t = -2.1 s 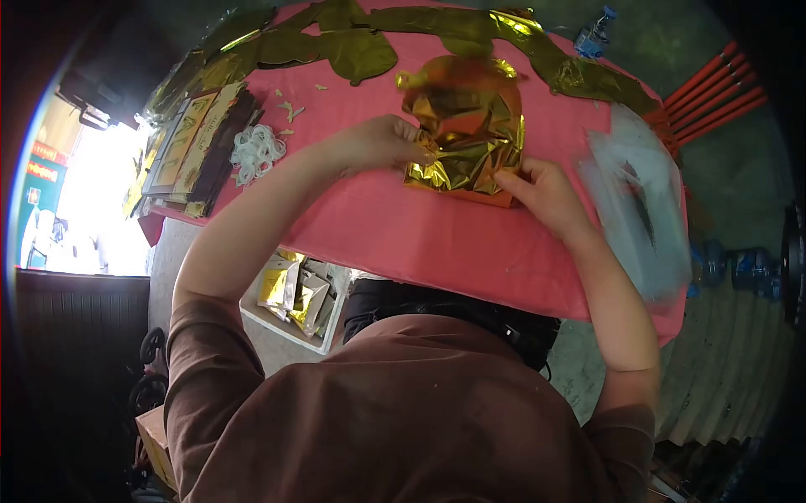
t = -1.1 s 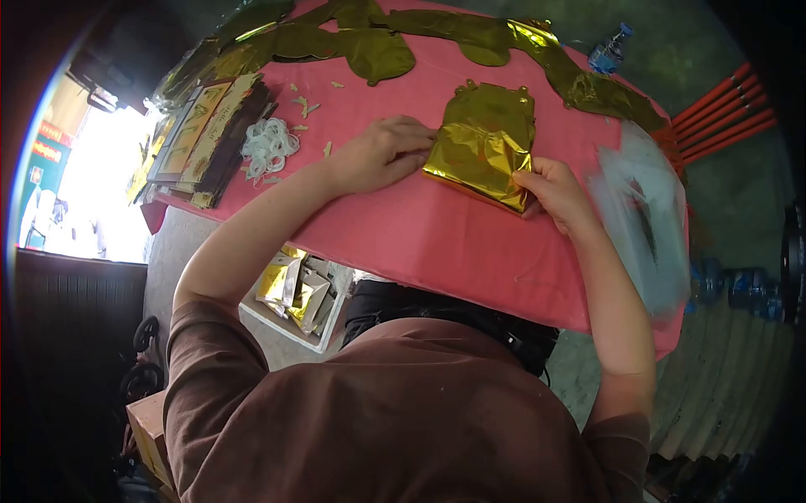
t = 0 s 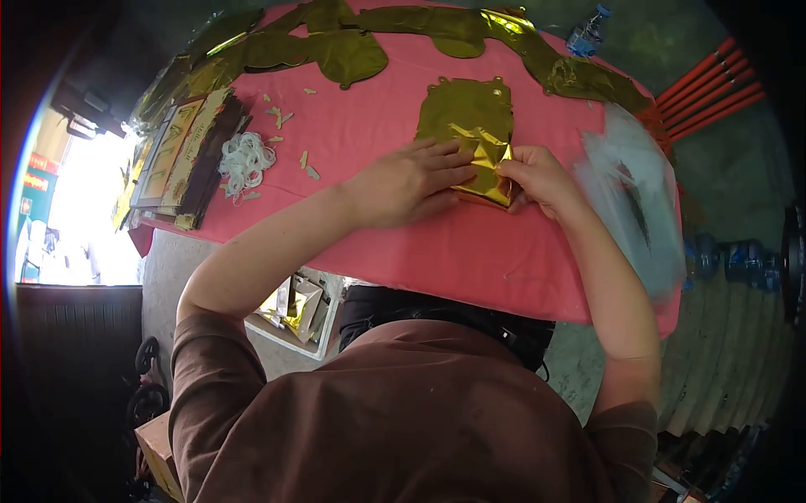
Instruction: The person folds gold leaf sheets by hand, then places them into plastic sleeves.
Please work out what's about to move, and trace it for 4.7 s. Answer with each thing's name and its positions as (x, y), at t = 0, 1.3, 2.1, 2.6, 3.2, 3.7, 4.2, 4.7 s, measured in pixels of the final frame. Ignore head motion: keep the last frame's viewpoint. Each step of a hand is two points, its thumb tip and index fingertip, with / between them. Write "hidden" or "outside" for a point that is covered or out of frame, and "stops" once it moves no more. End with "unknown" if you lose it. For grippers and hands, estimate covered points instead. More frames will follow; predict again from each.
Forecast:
left hand: (453, 200)/(471, 171) (421, 176)/(416, 154) (425, 199)/(445, 154) (443, 157)/(450, 140) (455, 162)/(468, 140) (451, 157)/(469, 136) (452, 160)/(471, 137) (467, 164)/(479, 139)
right hand: (495, 164)/(492, 171) (475, 175)/(475, 136) (472, 177)/(483, 133) (470, 180)/(486, 139) (521, 149)/(516, 125) (515, 156)/(517, 126) (509, 164)/(504, 132) (508, 164)/(507, 137)

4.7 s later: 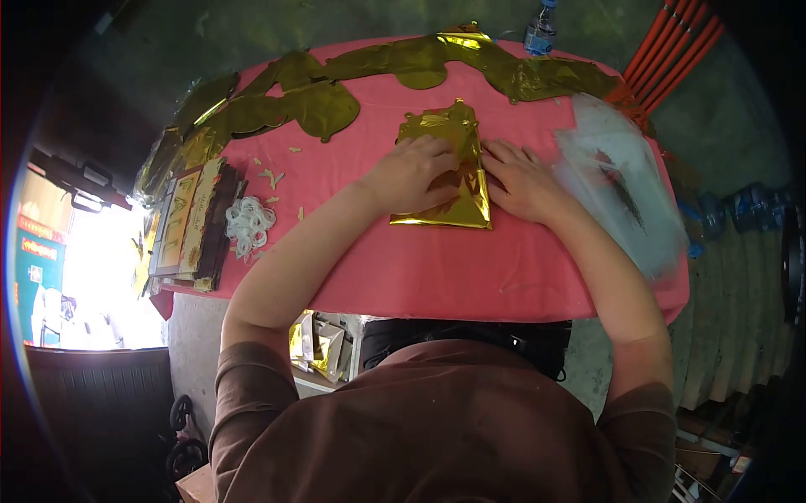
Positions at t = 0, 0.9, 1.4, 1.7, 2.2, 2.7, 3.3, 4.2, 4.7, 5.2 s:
gold foil sheet: (453, 170) (450, 162) (447, 158) (457, 168) (453, 166) (451, 161) (450, 161) (434, 171) stops
left hand: (447, 192)/(454, 165) (451, 191)/(467, 167) (451, 192)/(466, 165) (453, 193)/(464, 165) (452, 192)/(463, 162) (450, 193)/(467, 162) (453, 194)/(472, 166) (374, 178)/(387, 165) (387, 183)/(400, 169) (402, 159)/(397, 142)
right hand: (486, 182)/(480, 156) (491, 143)/(489, 130) (484, 212)/(475, 178) (498, 224)/(491, 186) (487, 175)/(480, 150) (477, 159)/(474, 149) (482, 143)/(479, 122) unknown

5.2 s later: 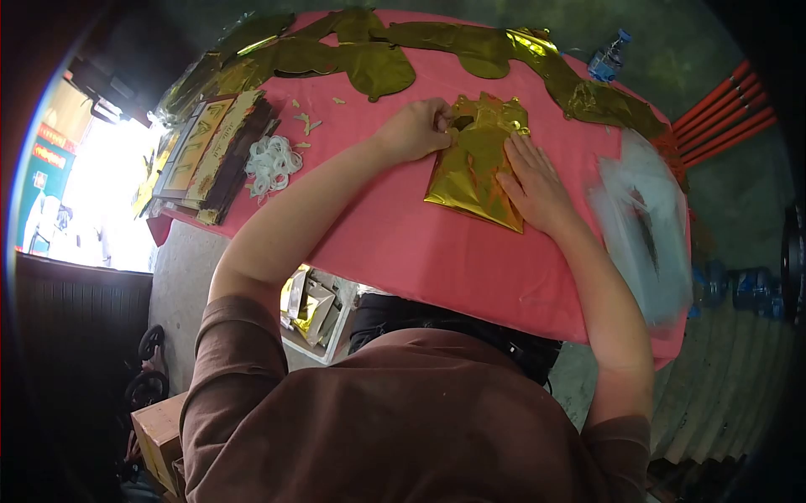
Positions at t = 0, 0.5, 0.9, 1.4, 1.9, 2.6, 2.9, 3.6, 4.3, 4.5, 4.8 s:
gold foil sheet: (477, 162) (478, 164) (477, 162) (482, 170) (483, 175) (486, 201) (483, 221) stops
left hand: (448, 139)/(447, 121) (452, 125)/(436, 110) (449, 130)/(436, 128) (443, 136)/(433, 135) (452, 162)/(444, 163) (432, 167)/(427, 165) (433, 183)/(446, 178) (450, 227)/(477, 216) (454, 237)/(473, 223) (453, 236)/(478, 220) (452, 252)/(474, 223)

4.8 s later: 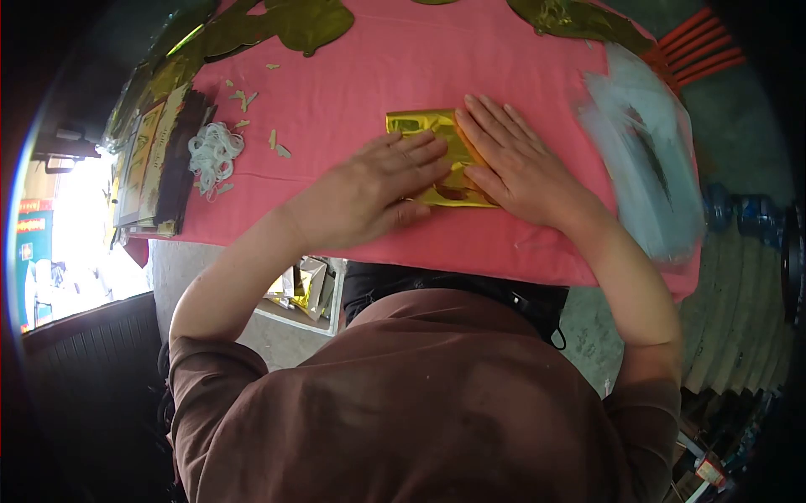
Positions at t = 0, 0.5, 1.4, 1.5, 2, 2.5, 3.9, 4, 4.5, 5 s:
gold foil sheet: (453, 158) (439, 159) (465, 159) (468, 159) (461, 164) (451, 160) (502, 90) (494, 103) (486, 119) (486, 120)
left hand: (422, 204)/(443, 164) (362, 141)/(378, 120) (423, 207)/(451, 131) (423, 207)/(451, 131) unknown
right hand: (473, 166)/(465, 110) (471, 171)/(467, 112) (504, 213)/(508, 125) (520, 224)/(521, 131) (490, 167)/(485, 120) (472, 175)/(484, 114) (548, 76)/(506, 80) (540, 77)/(507, 82) (548, 102)/(535, 102) (540, 102)/(531, 105)

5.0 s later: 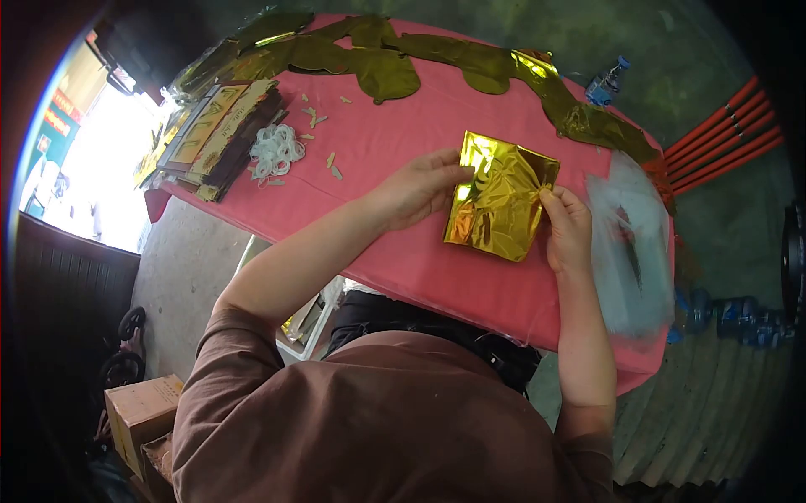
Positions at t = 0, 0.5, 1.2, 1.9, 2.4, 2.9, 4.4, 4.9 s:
printed cardboard backing card: (217, 128) (217, 128) (217, 128) (217, 128) (217, 128) (217, 128) (217, 128) (235, 97)
left hand: (465, 156)/(489, 158) (469, 170)/(485, 170) (253, 118)/(245, 120) (274, 91)/(268, 76) (275, 93)/(266, 77) (279, 93)/(270, 73) (257, 123)/(243, 115) (243, 119)/(228, 128)
right hand: (544, 191)/(537, 192) (534, 197)/(526, 197) (534, 199)/(530, 197) stops

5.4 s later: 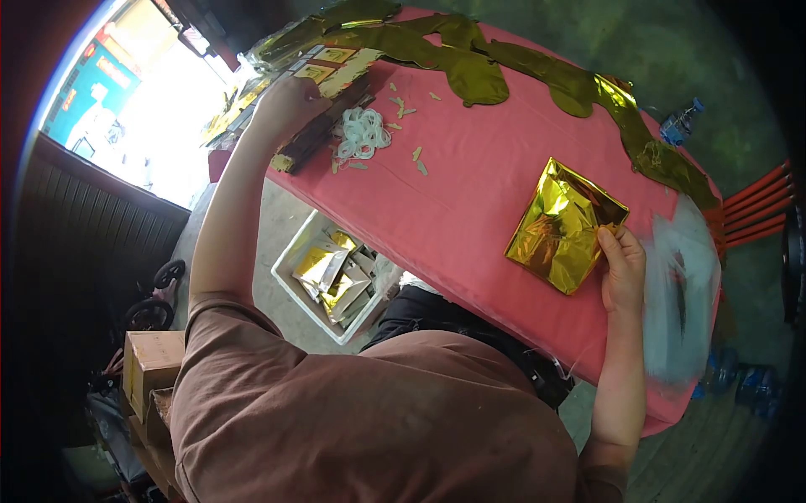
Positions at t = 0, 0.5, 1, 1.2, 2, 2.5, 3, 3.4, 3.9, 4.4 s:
gold foil sheet: (565, 225) (567, 226) (566, 226) (565, 226) (609, 213) (598, 218) (590, 218) (593, 215) (614, 207) (615, 201)
printed cardboard backing card: (317, 75) (315, 74) (297, 72) (294, 72) (344, 41) (484, 208) (484, 208) (484, 208) (484, 208) (512, 222)
small white ribbon coil: hidden hidden hidden hidden hidden hidden (388, 108) (484, 165) (517, 209) (517, 209)
left hand: (328, 101)/(314, 98) (326, 105)/(317, 100) (317, 91)/(310, 84) (320, 78)/(308, 70) outside (426, 153)/(423, 143) (383, 109)/(376, 110) (479, 156)/(479, 157) (482, 208)/(492, 194) (503, 223)/(511, 203)

